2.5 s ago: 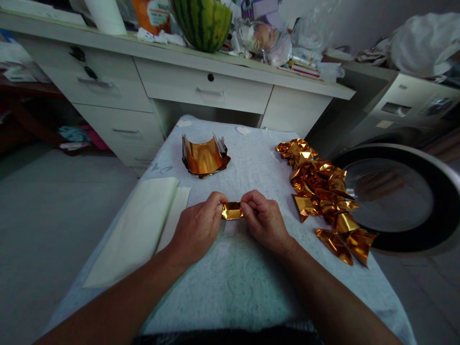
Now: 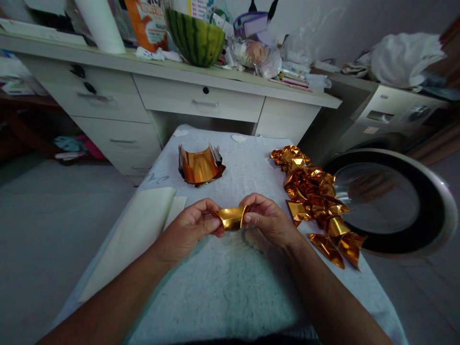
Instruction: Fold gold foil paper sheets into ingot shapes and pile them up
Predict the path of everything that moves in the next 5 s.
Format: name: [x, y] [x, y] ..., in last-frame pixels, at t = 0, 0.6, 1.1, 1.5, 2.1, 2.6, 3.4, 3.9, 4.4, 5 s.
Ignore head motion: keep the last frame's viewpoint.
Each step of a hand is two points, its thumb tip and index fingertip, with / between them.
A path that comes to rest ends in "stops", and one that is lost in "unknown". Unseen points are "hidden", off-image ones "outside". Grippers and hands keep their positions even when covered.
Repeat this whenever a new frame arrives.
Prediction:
folded gold foil ingot: [231, 218] [230, 215] [232, 207] [233, 213] [250, 188] [279, 163] [279, 163] hidden hidden hidden
left hand: [221, 219]/[217, 217] [220, 214]/[216, 216] [218, 217]/[218, 219] [216, 221]/[225, 225] [213, 217]/[215, 199] [217, 221]/[223, 213] [217, 222]/[223, 224] [212, 219]/[219, 221] [205, 208]/[210, 208] [204, 209]/[208, 208]
right hand: [244, 218]/[245, 212] [243, 215]/[247, 214] [250, 199]/[247, 198] [243, 204]/[247, 208] [259, 197]/[259, 199] [272, 186]/[274, 176] [251, 199]/[248, 194] [244, 208]/[236, 204] [214, 177]/[220, 181] [214, 170]/[217, 180]

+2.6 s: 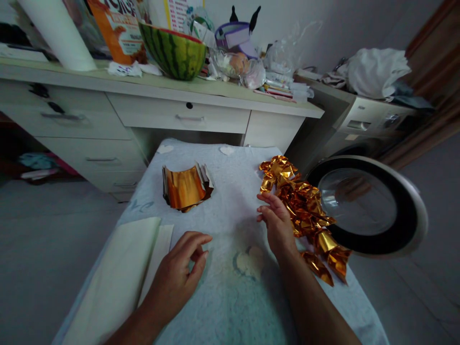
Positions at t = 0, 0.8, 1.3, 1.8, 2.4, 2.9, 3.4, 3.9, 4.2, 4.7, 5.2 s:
gold foil sheet: hidden hidden hidden hidden [188, 186] [191, 191] [190, 190] [194, 195] [199, 213] [200, 230] [204, 243]
left hand: [206, 252]/[212, 242] [206, 253]/[213, 254] [201, 250]/[209, 251] [193, 239]/[198, 239] [192, 240]/[197, 238] [190, 237]/[194, 236] [185, 235]/[185, 222] [187, 230]/[183, 219] [187, 230]/[175, 219] [184, 241]/[187, 221] [185, 248]/[189, 227]
right hand: [262, 207]/[263, 195] [241, 221]/[238, 215] [235, 229]/[227, 226] [202, 199]/[209, 202] [202, 191]/[207, 199] [210, 195]/[207, 198] [209, 197]/[209, 193] [215, 206]/[214, 198] [220, 229]/[219, 216] [222, 205]/[216, 213] [207, 205]/[206, 216]

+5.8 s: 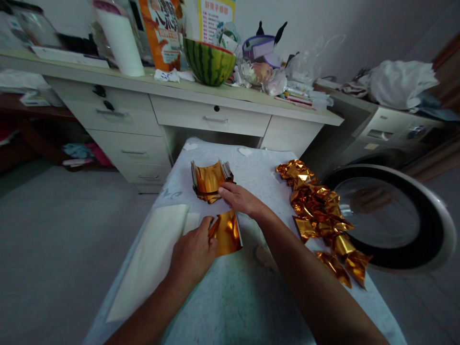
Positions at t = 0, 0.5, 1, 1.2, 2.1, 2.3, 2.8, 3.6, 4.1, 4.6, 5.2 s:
gold foil sheet: [226, 233] [227, 233] [236, 238] [234, 229] [231, 224] [232, 225] [237, 224] [237, 226] [237, 234] [233, 236] [234, 236]
left hand: [209, 238]/[213, 222] [209, 238]/[213, 222] [220, 230]/[222, 221] [220, 224]/[221, 220] [212, 214]/[211, 218] [213, 214]/[211, 220] [219, 220]/[223, 215] [229, 235]/[231, 237] [227, 244]/[227, 248] [223, 230]/[223, 222] [222, 231]/[221, 225]
right hand: [217, 190]/[218, 197] [220, 189]/[217, 194] [250, 223]/[254, 201] [251, 222]/[254, 201] [251, 222]/[250, 221] [252, 221]/[249, 221] [256, 221]/[252, 210] [252, 229]/[248, 233] [247, 224]/[248, 231] [249, 231]/[250, 233] [248, 232]/[248, 220]

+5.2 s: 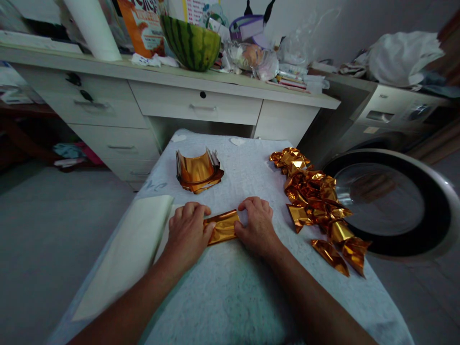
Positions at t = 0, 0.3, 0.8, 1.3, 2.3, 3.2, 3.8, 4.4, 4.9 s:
left hand: [209, 222]/[209, 216] [211, 223]/[212, 222] [213, 218]/[212, 208] [216, 221]/[215, 220] [219, 222]/[217, 230] stops
right hand: [238, 222]/[238, 210] [238, 223]/[236, 209] [235, 215]/[240, 212] [237, 213]/[237, 218] [239, 210]/[239, 218] stops

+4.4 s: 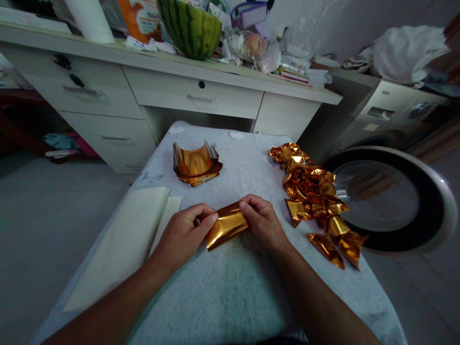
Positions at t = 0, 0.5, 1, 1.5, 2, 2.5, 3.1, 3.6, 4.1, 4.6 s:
left hand: [217, 215]/[216, 225] [216, 215]/[214, 224] [214, 216]/[214, 220] [210, 217]/[211, 216] [228, 234]/[234, 228] [232, 248]/[238, 227] [236, 253]/[237, 228] [234, 256]/[238, 231] [217, 265]/[221, 245] [215, 262]/[218, 248]
right hand: [239, 203]/[240, 213] [238, 205]/[239, 214] [238, 206]/[234, 212] [235, 209]/[233, 212] [236, 209]/[235, 213] [238, 210]/[240, 206] [241, 208]/[233, 211] [236, 217]/[233, 211] [233, 222]/[233, 210] [219, 234]/[232, 214]

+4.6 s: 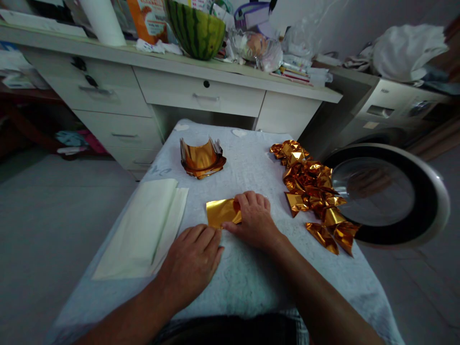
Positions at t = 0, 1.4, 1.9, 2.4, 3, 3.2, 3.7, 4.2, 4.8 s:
left hand: [219, 245]/[221, 234] [212, 244]/[213, 238] [209, 248]/[213, 235] [223, 232]/[224, 226] [220, 227]/[220, 228] [220, 226]/[222, 226] [219, 219]/[220, 225] [218, 217]/[216, 223] [215, 215]/[212, 220]
right hand: [222, 222]/[235, 205] [236, 223]/[235, 202] [248, 218]/[238, 195] [238, 215]/[240, 209] [234, 225]/[232, 218] [234, 221]/[233, 219] [239, 217]/[238, 218] [240, 211]/[242, 213] [240, 210]/[242, 214]

